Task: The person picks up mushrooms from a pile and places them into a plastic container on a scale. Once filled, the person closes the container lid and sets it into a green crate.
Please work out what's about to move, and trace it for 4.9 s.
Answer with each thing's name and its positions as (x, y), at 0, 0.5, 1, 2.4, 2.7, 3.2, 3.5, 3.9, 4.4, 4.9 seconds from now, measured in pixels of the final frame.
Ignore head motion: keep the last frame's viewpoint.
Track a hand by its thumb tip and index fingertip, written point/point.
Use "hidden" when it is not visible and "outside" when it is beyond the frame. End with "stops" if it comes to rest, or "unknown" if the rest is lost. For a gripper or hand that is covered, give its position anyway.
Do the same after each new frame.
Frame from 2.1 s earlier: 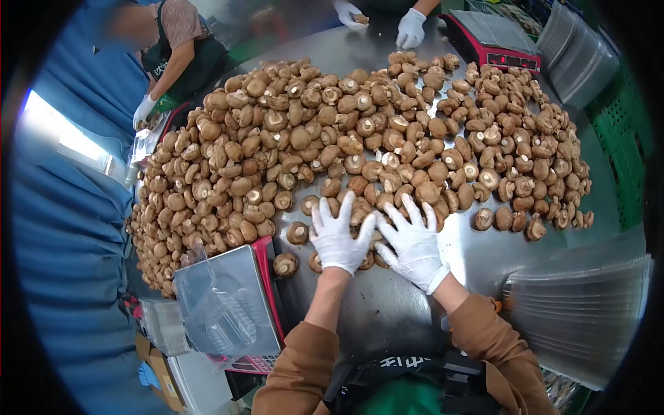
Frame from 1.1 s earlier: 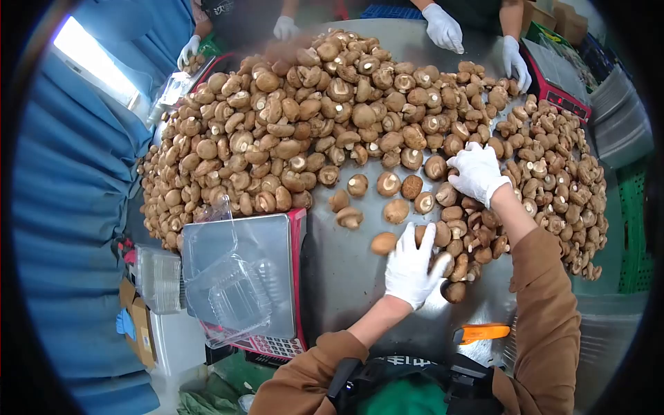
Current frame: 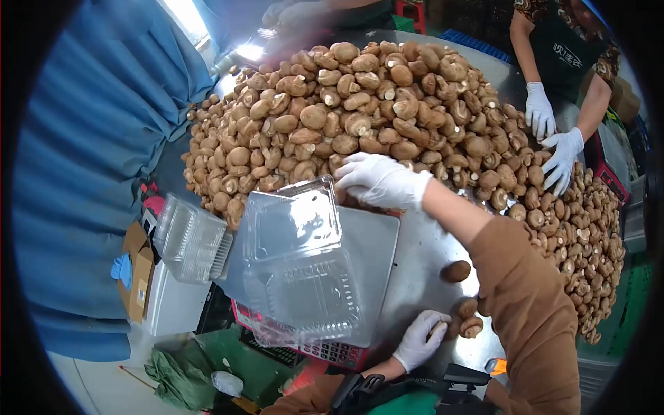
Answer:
right hand: (351, 195)/(337, 192) (379, 207)/(378, 201) (423, 225)/(426, 212) (317, 198)/(315, 194) (318, 190)/(318, 188) (342, 197)/(344, 194) (395, 201)/(395, 196) (447, 225)/(446, 221) (448, 235)/(449, 226) (363, 197)/(347, 191)

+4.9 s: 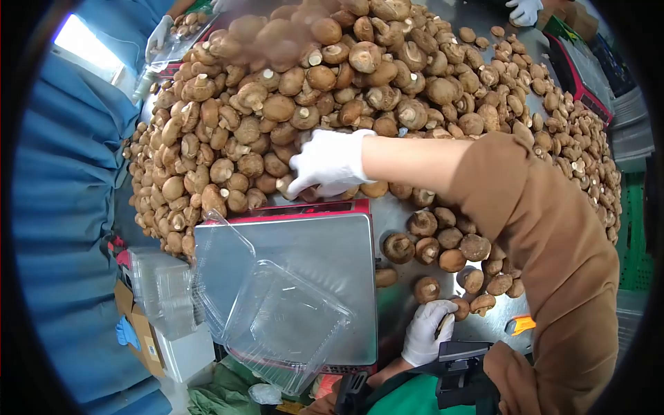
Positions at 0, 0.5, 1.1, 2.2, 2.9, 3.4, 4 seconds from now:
clear plastic clamshell container: (265, 306) (265, 306) (265, 306) (265, 306) (265, 306) (265, 306) (292, 308)
small brown mushroom: (444, 323) (446, 322) hidden (474, 324) hidden hidden hidden
left hand: (451, 317)/(452, 305) (451, 318)/(455, 307) (413, 292)/(406, 261) (470, 328)/(479, 302) (291, 382)/(276, 375) (323, 368)/(315, 359) (321, 398)/(309, 388)
right hand: (318, 193)/(297, 191) (413, 176)/(392, 161) (388, 202)/(383, 197) (468, 333)/(469, 311) (437, 380)/(429, 366) (450, 371)/(443, 357) (539, 210)/(536, 200)

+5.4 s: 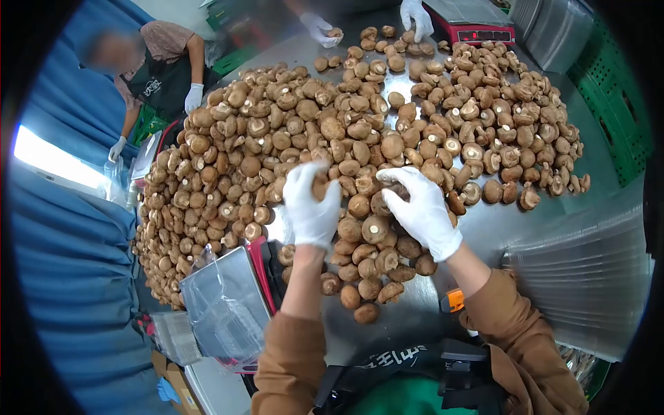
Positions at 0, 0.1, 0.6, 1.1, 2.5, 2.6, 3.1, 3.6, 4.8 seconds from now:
handful of brown mushrooms: (321, 187) (337, 157) (338, 255) (339, 269) (294, 376) (304, 367) (303, 307) (338, 291) outside
left hand: (334, 183)/(328, 165) (349, 177)/(348, 153) (331, 250)/(336, 236) (325, 261)/(328, 246) (327, 371)/(310, 323) (322, 366)/(310, 321) (318, 328)/(310, 295) (361, 296)/(341, 271) outside/(267, 399)
right hand: (384, 192)/(384, 175) (371, 184)/(374, 166) (359, 244)/(346, 213) (354, 137)/(346, 126) (288, 404)/(273, 387) (297, 402)/(281, 391) (299, 354)/(291, 323) (332, 101)/(331, 98) outside/(251, 408)

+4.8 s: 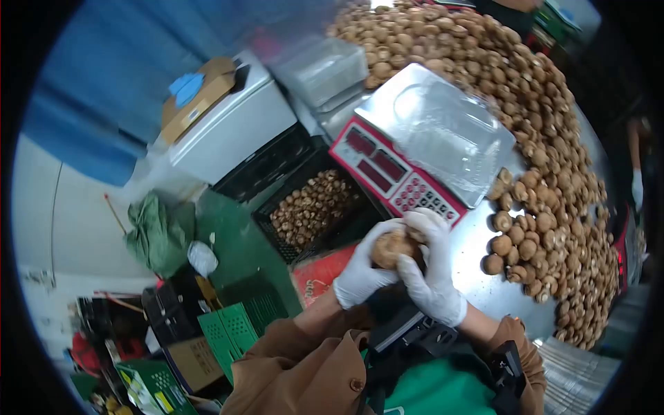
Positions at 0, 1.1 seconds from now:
handful of brown mushrooms: (396, 248) (382, 214)
left hand: (407, 272)/(403, 225) (368, 207)/(401, 210)
right hand: (397, 260)/(412, 215) (437, 242)/(433, 222)

